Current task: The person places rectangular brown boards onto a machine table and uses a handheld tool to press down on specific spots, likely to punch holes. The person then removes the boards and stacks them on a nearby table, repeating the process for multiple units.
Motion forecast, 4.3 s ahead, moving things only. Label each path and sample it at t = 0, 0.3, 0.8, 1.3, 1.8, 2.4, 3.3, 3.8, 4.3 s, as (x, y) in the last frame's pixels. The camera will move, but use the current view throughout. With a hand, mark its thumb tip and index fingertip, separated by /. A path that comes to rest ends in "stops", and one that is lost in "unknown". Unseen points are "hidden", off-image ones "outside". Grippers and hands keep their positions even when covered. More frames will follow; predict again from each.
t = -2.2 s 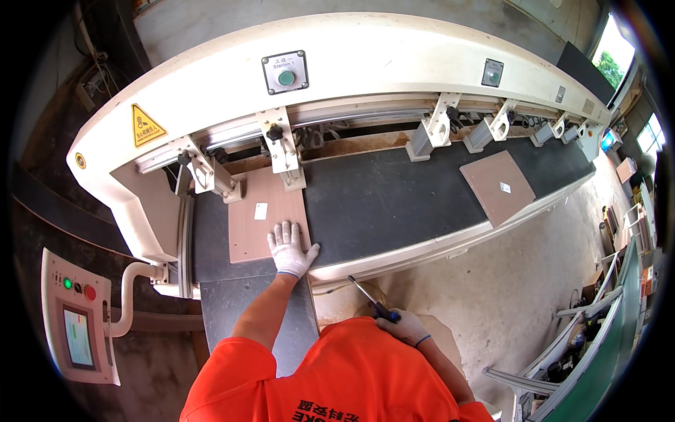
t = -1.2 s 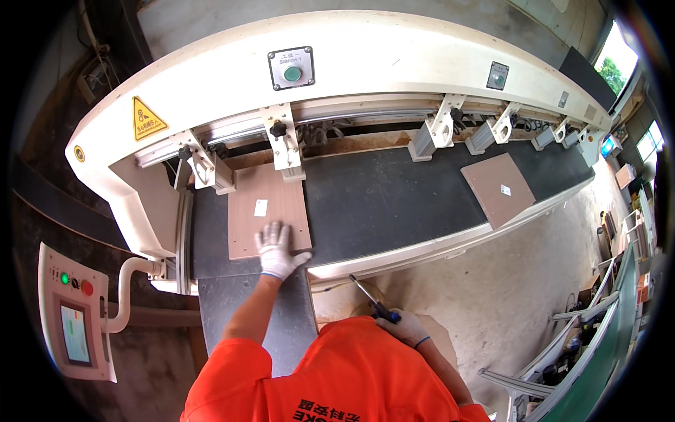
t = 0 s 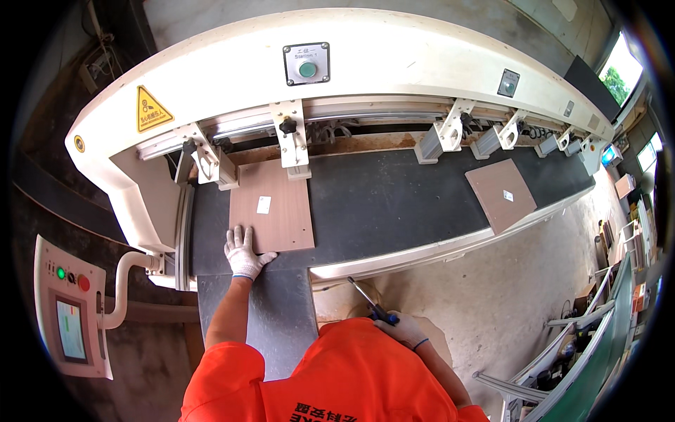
blue-handled screwdriver: (373, 303) (373, 303) (372, 260) (335, 124) (349, 285) (383, 322) (392, 343) (383, 327) (383, 332)
left hand: (277, 256)/(247, 229) (277, 256)/(247, 229) (277, 255)/(248, 229) (277, 255)/(248, 228) (277, 254)/(249, 227) (294, 241)/(278, 221) (307, 222)/(294, 205) (306, 220)/(294, 201) (306, 239)/(292, 219)
right hand: (375, 323)/(381, 322) (375, 322)/(381, 321) (372, 280)/(381, 280) (337, 156)/(354, 162) (359, 298)/(371, 296) (380, 337)/(383, 334) (385, 364)/(386, 362) (379, 349)/(381, 346) (379, 355)/(383, 348)

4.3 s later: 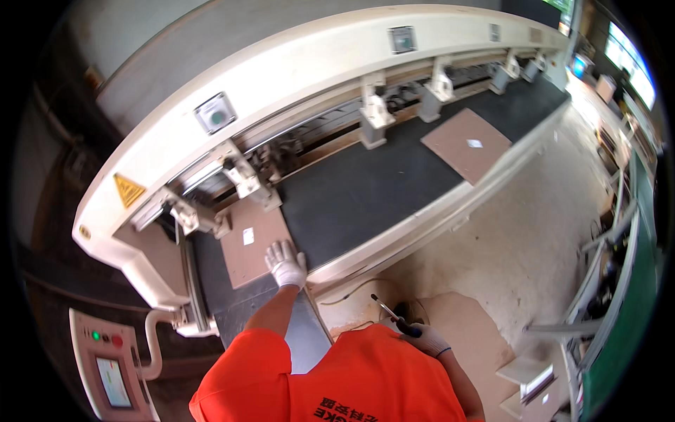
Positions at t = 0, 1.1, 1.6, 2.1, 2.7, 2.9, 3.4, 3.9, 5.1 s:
brown board with white label: (255, 238) (255, 238) (255, 238) (255, 238) (255, 238) (255, 243) (304, 232) (339, 215) (337, 231)
blue-handled screwdriver: (397, 318) (377, 301) (380, 304) (386, 308) (391, 309) (388, 307) (391, 293) (409, 292) (406, 284)
right hand: (399, 340)/(404, 332) (386, 318)/(393, 313) (387, 319)/(395, 315) (393, 322)/(400, 319) (399, 324)/(403, 320) (396, 323)/(400, 318) (395, 311)/(401, 305) (409, 310)/(414, 308) (405, 303)/(408, 302)

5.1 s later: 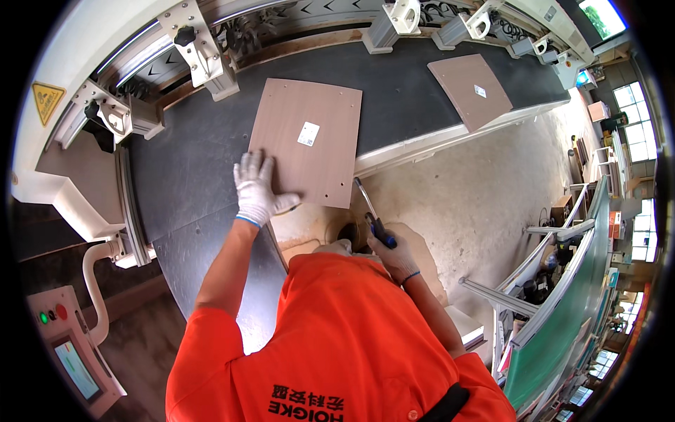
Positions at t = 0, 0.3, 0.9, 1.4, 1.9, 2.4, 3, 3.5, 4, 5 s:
brown board with white label: (306, 137) (302, 137) (215, 148) (203, 141) stops
blue-handled screwdriver: (374, 216) (372, 215) (363, 219) (357, 207) (230, 23) (286, 142) (327, 234) (321, 235) stops
left hand: (289, 192)/(269, 157) (303, 197)/(312, 168) (224, 200)/(228, 168) (215, 192)/(215, 158) (217, 186)/(216, 156) (219, 186)/(218, 155) (245, 180)/(216, 154) (246, 179)/(216, 155) unknown
right hand: (370, 239)/(373, 238) (369, 238)/(372, 237) (361, 242)/(365, 240) (356, 231)/(364, 223) (243, 66)/(267, 63) (296, 177)/(316, 172) (335, 257)/(343, 253) (330, 257)/(334, 250) stops

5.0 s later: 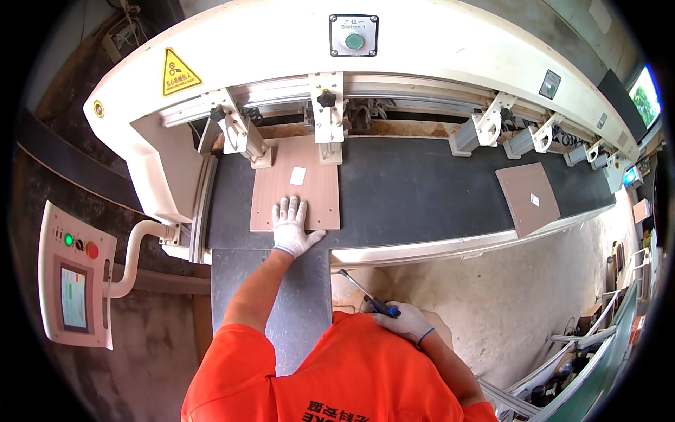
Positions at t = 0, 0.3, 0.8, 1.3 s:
blue-handled screwdriver: (370, 296) (373, 295) (386, 287) (402, 286)
left hand: (322, 233)/(302, 202) (322, 233)/(302, 202) (322, 232)/(302, 201) (297, 211)/(285, 195)
right hand: (374, 316)/(383, 315) (375, 313)/(383, 314) (383, 307)/(391, 311) (395, 307)/(399, 313)

